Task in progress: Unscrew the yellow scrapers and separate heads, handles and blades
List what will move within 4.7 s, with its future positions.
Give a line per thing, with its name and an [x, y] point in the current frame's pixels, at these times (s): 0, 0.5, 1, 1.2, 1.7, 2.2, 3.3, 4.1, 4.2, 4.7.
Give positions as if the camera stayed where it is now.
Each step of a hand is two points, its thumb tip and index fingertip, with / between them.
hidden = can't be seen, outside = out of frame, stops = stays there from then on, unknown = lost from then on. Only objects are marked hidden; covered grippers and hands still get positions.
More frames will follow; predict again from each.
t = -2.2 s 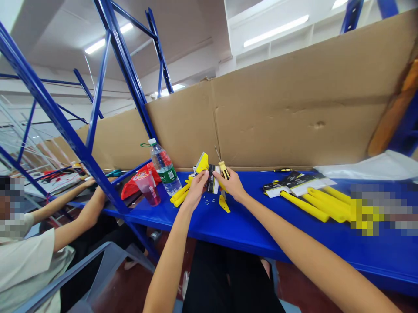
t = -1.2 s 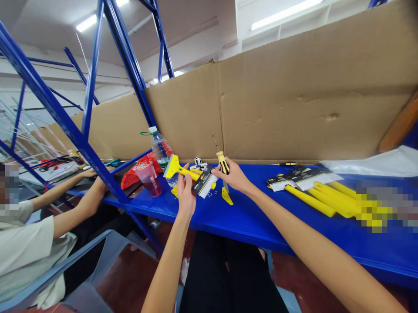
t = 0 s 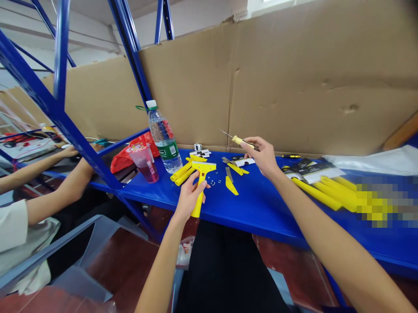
yellow and black screwdriver: [240, 142] [237, 154] [235, 156] [235, 156] [230, 163] [230, 163] [230, 162] stops
right hand: [241, 143]/[244, 142] [237, 145]/[244, 147] [232, 149]/[240, 149] [232, 150]/[241, 149] [225, 160]/[229, 154] [227, 157]/[226, 155] [225, 159]/[230, 156] [227, 158]/[234, 148] [226, 157]/[233, 148] [227, 157]/[230, 148]

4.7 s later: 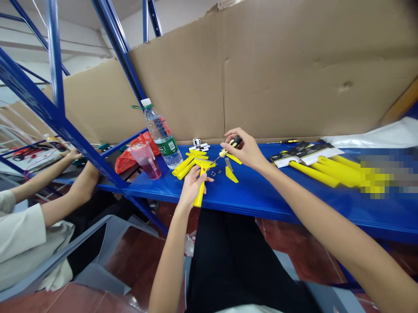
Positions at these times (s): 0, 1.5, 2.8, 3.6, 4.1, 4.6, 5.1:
right hand: [223, 146]/[226, 137] [218, 152]/[221, 144] [221, 149]/[220, 139] [221, 148]/[223, 141] [222, 147]/[225, 136] stops

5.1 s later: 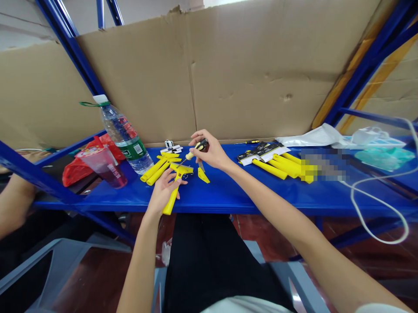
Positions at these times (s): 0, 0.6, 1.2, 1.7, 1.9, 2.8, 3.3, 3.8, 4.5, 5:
yellow and black screwdriver: [194, 151] [193, 151] [192, 153] [192, 152] [191, 151] [198, 141] [199, 149] [198, 150] [202, 147] [217, 137]
yellow T-shaped scraper: [175, 189] [174, 188] [173, 189] [173, 188] [173, 188] [173, 186] [176, 169] [176, 166] [164, 165] [179, 157]
yellow scraper head plate: hidden hidden hidden hidden hidden hidden hidden [189, 160] [181, 154] [199, 154]
left hand: [183, 177]/[176, 166] [183, 177]/[175, 168] [183, 178]/[176, 167] [183, 178]/[176, 167] [182, 178]/[175, 167] [181, 176]/[176, 167] [181, 174]/[183, 161] [179, 175]/[191, 164] [178, 158]/[180, 154] [195, 153]/[196, 156]
right hand: [190, 151]/[192, 140] [189, 150]/[192, 140] [188, 151]/[189, 143] [188, 150]/[190, 139] [188, 153]/[189, 140] [198, 138]/[207, 139] [194, 151]/[200, 148] [189, 153]/[194, 152] [198, 147]/[199, 150] [215, 136]/[214, 142]

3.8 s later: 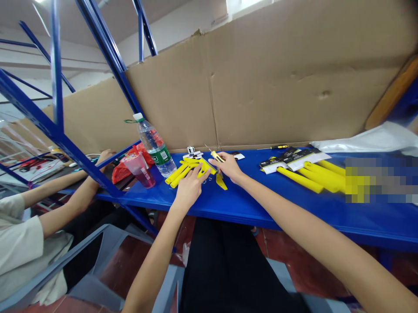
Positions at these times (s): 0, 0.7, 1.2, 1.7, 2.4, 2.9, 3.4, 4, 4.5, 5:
yellow and black screwdriver: [216, 156] [220, 153] [236, 143] [231, 145] [243, 156] [216, 174] [200, 177] [218, 173] [221, 127] [223, 143]
yellow T-shaped scraper: [195, 171] [184, 170] [198, 164] [182, 175] [182, 175] hidden hidden hidden hidden hidden
yellow scraper head plate: [208, 166] [200, 159] [218, 160] [222, 167] hidden hidden hidden hidden hidden hidden
yellow T-shaped scraper: hidden hidden hidden hidden [228, 156] [192, 170] [177, 179] [178, 181] [181, 187] [192, 187]
black and white packaging card: hidden hidden hidden hidden [227, 149] [205, 173] [198, 183] [204, 180] [206, 132] [197, 151]
left hand: [198, 180]/[210, 170] [197, 163]/[199, 159] [213, 160]/[214, 163] [187, 161]/[187, 164] [206, 182]/[206, 176] [172, 181]/[192, 177] unknown
right hand: [207, 160]/[212, 159] [216, 153]/[218, 156] [234, 142]/[233, 149] [230, 143]/[232, 152] [228, 163]/[237, 159] [198, 184]/[208, 165] [191, 191]/[200, 182] [204, 179]/[217, 178] [212, 136]/[217, 133] [219, 145]/[228, 145]

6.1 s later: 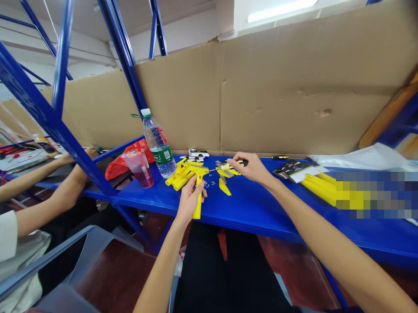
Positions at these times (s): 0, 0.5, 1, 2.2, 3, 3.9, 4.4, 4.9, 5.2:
yellow and black screwdriver: [230, 165] [230, 163] [228, 163] [230, 162] [231, 159] [211, 154] [206, 152] [204, 151] [198, 153]
right hand: [227, 160]/[233, 167] [228, 160]/[230, 157] [226, 162]/[229, 156] [227, 159]/[231, 151] [226, 161]/[231, 149] [206, 160]/[208, 156] [202, 156]/[201, 150] [199, 152]/[205, 151] [193, 154]/[198, 153]

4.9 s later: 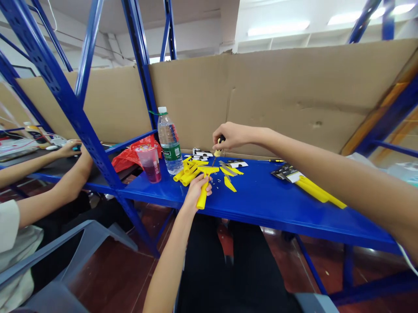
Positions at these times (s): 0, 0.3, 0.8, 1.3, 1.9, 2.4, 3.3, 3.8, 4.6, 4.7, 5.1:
yellow and black screwdriver: [218, 149] [212, 151] [211, 152] [209, 150] [209, 152] [211, 153] [215, 155] [213, 153] stops
right hand: [213, 149]/[219, 148] [208, 151]/[212, 150] [205, 150]/[210, 149] [209, 151]/[205, 146] [208, 153]/[203, 150] [207, 153]/[208, 150] [210, 153]/[218, 151] [206, 158]/[202, 147] [205, 150]/[206, 145] [206, 153]/[204, 146] [206, 156]/[209, 148]

